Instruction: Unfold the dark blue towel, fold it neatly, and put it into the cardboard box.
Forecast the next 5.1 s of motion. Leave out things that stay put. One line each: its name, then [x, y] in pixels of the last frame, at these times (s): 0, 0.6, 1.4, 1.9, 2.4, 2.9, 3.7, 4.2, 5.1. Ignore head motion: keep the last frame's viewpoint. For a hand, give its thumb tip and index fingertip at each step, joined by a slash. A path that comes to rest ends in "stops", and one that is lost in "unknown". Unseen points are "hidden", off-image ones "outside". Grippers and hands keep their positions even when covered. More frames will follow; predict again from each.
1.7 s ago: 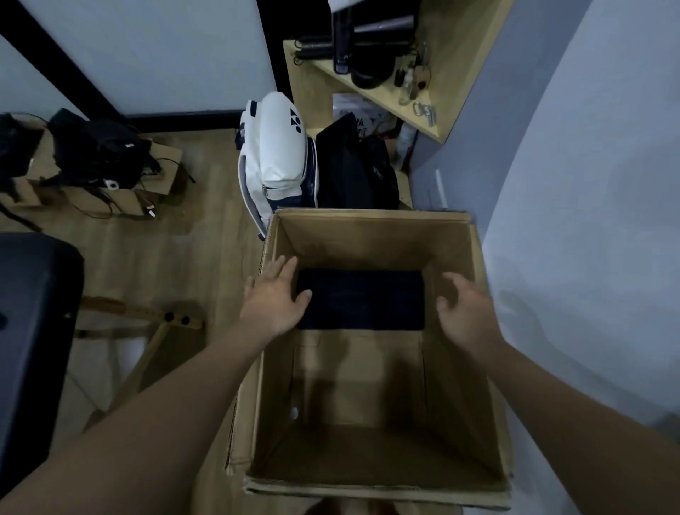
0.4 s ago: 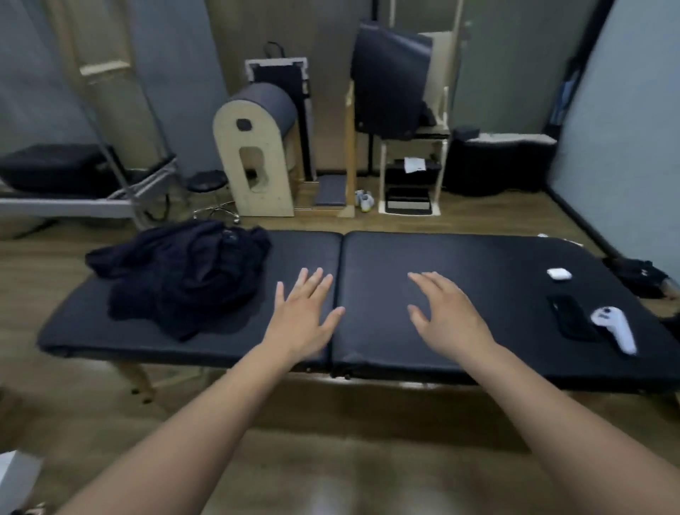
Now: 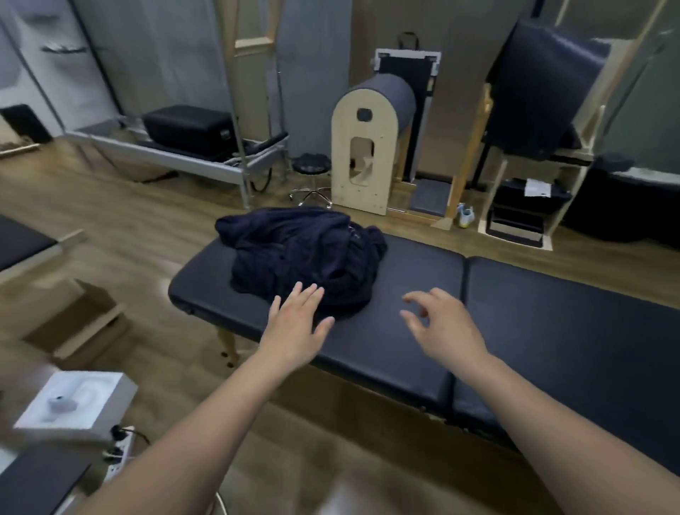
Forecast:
dark blue towel: [317, 263] [317, 263] [307, 257] [312, 185] [377, 33] [546, 52] [525, 249] [487, 286] [491, 274]
left hand: [331, 313]/[320, 283] [257, 271]/[247, 263] [284, 263]/[277, 270] [268, 140]/[272, 142] outside outside [604, 100]/[607, 104] [484, 286]/[493, 296] [489, 259]/[503, 265]
right hand: [403, 309]/[402, 298] [304, 245]/[307, 249] [314, 237]/[315, 245] [354, 96]/[349, 97] outside outside [540, 177]/[567, 167] [512, 253]/[512, 251] [517, 256]/[484, 256]

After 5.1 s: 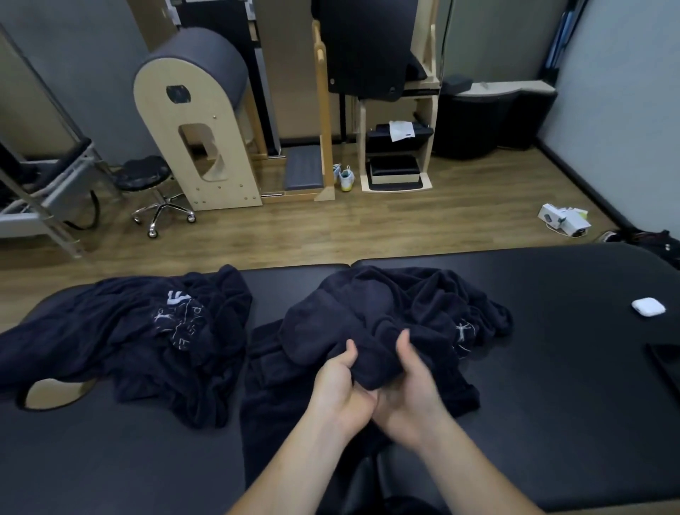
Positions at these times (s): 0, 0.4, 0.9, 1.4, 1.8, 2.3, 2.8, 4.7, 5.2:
dark blue towel: [372, 345] [371, 349] [365, 201] [347, 154] [343, 336] [325, 330] [303, 334] [311, 322] [313, 324]
left hand: [360, 340]/[381, 340] [279, 265]/[296, 256] outside outside [268, 401]/[278, 390] [332, 380]/[345, 372] [144, 382]/[156, 375] [299, 381]/[338, 365] unknown
right hand: [393, 332]/[351, 339] [471, 282]/[466, 280] [583, 9]/[563, 8] outside [408, 362]/[393, 370] [368, 368]/[359, 372] [396, 292]/[384, 295] [329, 351]/[309, 360] unknown

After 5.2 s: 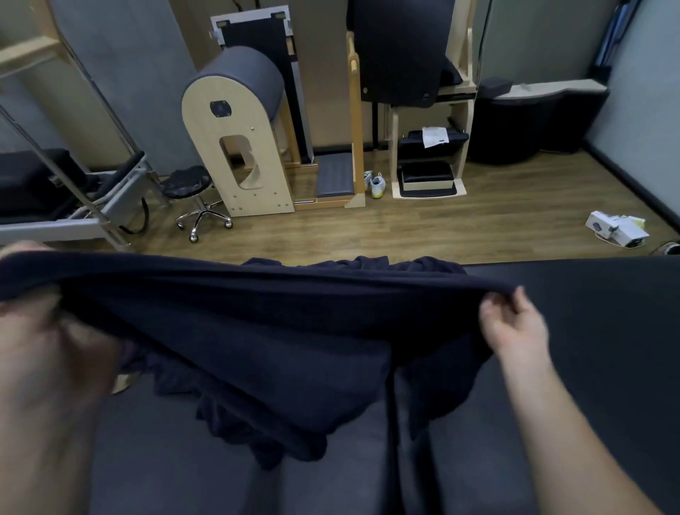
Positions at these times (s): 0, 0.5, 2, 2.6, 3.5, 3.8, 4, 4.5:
dark blue towel: [337, 333] [339, 336] [335, 352] [332, 350] [330, 351] [363, 344] [351, 310] [388, 47]

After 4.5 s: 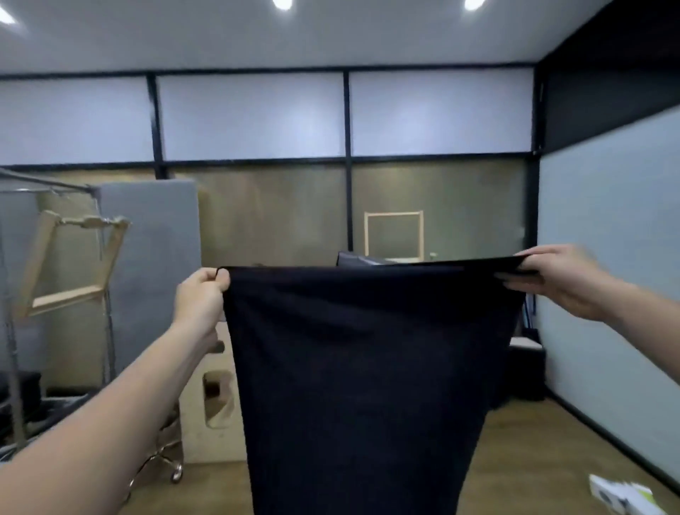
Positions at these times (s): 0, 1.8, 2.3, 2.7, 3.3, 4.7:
dark blue towel: [361, 388] outside outside outside outside outside
left hand: [226, 273]/[235, 282] [365, 453]/[356, 456] outside outside outside outside
right hand: [521, 275]/[508, 273] outside [394, 489]/[387, 501] [657, 472]/[665, 479] outside outside

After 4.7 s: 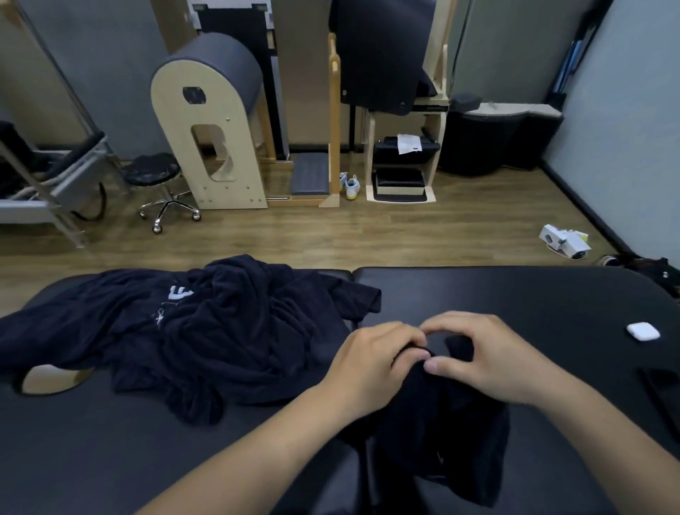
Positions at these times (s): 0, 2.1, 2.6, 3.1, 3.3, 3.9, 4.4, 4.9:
dark blue towel: [388, 388] hidden hidden hidden [416, 350] [429, 375] [432, 382] [429, 385]

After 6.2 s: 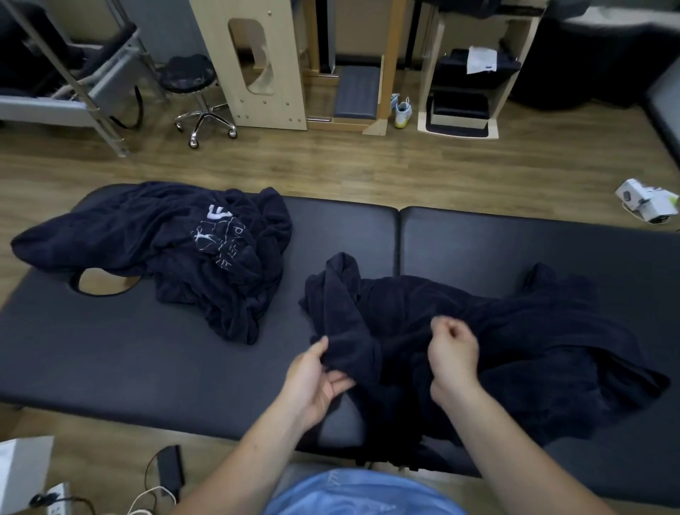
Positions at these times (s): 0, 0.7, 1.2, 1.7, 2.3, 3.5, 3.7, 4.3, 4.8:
dark blue towel: [478, 350] [485, 356] [486, 353] [488, 353] [489, 352] [486, 376] [498, 358] [474, 360] [462, 355]
left hand: [330, 342]/[345, 345] [340, 316]/[365, 327] [339, 301]/[352, 324] [352, 321]/[354, 320] [351, 314]/[347, 315] [399, 321]/[404, 312] [387, 354]/[384, 338] [332, 321]/[337, 314] [262, 314]/[271, 312]
right hand: [429, 321]/[425, 318] [359, 357]/[351, 334] [360, 362]/[349, 334] [370, 359]/[355, 311] [356, 361]/[345, 314] [402, 327]/[405, 320] [378, 348]/[393, 346] [438, 371]/[442, 360] [615, 330]/[624, 315]

